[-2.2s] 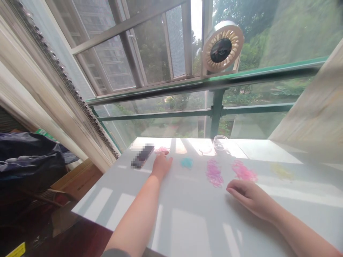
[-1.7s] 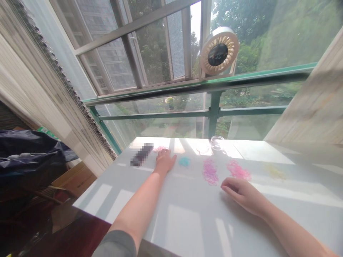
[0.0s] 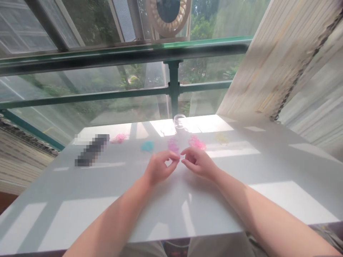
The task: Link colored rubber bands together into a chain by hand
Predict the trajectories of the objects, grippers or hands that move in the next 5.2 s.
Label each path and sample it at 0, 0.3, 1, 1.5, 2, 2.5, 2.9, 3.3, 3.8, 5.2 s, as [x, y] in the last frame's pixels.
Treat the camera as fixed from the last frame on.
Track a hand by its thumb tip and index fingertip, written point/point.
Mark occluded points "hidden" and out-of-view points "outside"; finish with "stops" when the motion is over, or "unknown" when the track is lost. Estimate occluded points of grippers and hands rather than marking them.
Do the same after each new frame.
left hand: [176, 160]/[180, 161] [176, 163]/[180, 164] [176, 164]/[178, 163] [175, 164]/[177, 164] [175, 164]/[177, 164] [174, 164]/[177, 164] [174, 163]/[176, 164] [174, 163]/[176, 164] [175, 163]/[177, 164] [158, 147]/[161, 147]
right hand: [184, 162]/[182, 157] [184, 163]/[184, 164] [184, 163]/[184, 165] [185, 165]/[185, 165] [186, 164]/[186, 165] [187, 164]/[186, 165] [187, 164]/[186, 166] [186, 164]/[185, 165] [186, 164]/[185, 165] [186, 153]/[181, 153]

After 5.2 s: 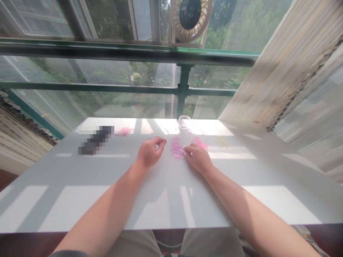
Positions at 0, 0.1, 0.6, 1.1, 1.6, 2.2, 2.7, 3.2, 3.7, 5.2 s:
left hand: [163, 143]/[166, 143] [163, 143]/[165, 143] [167, 148]/[170, 148] [171, 151]/[174, 152] [173, 157]/[177, 156] [176, 157]/[179, 155] [177, 155]/[179, 155] [177, 155]/[178, 155] [179, 156]/[180, 155] [172, 152]/[173, 153]
right hand: [187, 152]/[183, 152] [190, 151]/[184, 150] [185, 156]/[183, 156] [185, 157]/[182, 157] [183, 157]/[181, 157] [184, 155]/[182, 157] [184, 154]/[183, 156] [188, 157]/[182, 152] [188, 155]/[186, 156] [211, 137]/[213, 147]

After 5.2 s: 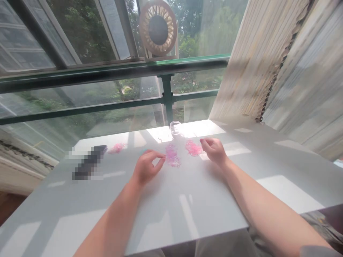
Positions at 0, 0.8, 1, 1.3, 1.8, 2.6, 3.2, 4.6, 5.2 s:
left hand: [164, 163]/[166, 163] [167, 167]/[169, 167] [168, 166]/[170, 167] [168, 166]/[170, 167] [164, 162]/[166, 164] [169, 165]/[170, 166] [162, 167]/[163, 169] [151, 155]/[152, 155] [112, 156]/[113, 152]
right hand: [201, 140]/[205, 148] [182, 170]/[178, 170] [182, 170]/[178, 169] [182, 170]/[179, 169] [182, 170]/[178, 169] [177, 167]/[176, 167] [181, 164]/[178, 165] [187, 155]/[183, 155] [182, 163]/[182, 166]

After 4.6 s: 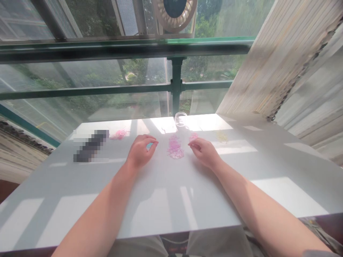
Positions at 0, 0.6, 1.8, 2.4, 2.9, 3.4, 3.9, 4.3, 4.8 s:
left hand: [156, 144]/[157, 144] [116, 140]/[118, 136] [129, 139]/[130, 138] [116, 141]/[116, 139] [114, 138]/[114, 137] [174, 160]/[169, 158] [177, 166]/[167, 167] [176, 168]/[175, 162] [173, 165]/[175, 164]
right hand: [193, 147]/[189, 147] [187, 154]/[186, 157] [187, 153]/[186, 157] [187, 154]/[186, 157] [188, 154]/[187, 157] [182, 159]/[182, 157] [182, 164]/[179, 165] [183, 163]/[182, 165] [184, 164]/[183, 165]

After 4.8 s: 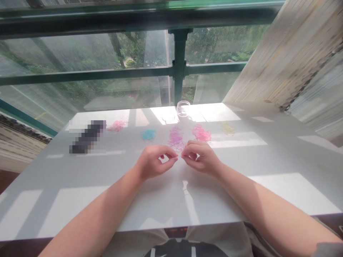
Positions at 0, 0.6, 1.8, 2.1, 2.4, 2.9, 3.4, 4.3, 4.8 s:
left hand: [174, 159]/[176, 159] [175, 158]/[176, 158] [169, 150]/[171, 152] [167, 149]/[168, 150] [162, 145]/[163, 146] [132, 130]/[136, 134] [116, 141]/[111, 134] [140, 135]/[142, 133] [180, 146]/[179, 148]
right hand: [186, 158]/[185, 159] [186, 158]/[184, 158] [188, 143]/[184, 145] [186, 144]/[184, 146] [188, 144]/[182, 146] [187, 147]/[186, 147] [189, 146]/[189, 149] [188, 147]/[188, 149] [187, 151]/[185, 148]

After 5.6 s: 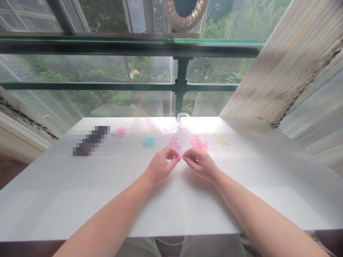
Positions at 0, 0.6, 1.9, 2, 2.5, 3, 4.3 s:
right hand: [186, 160]/[185, 161] [186, 160]/[187, 162] [190, 163]/[189, 165] [190, 163]/[189, 164] [191, 164]/[189, 165] [187, 163]/[187, 161] [232, 143]/[228, 142]

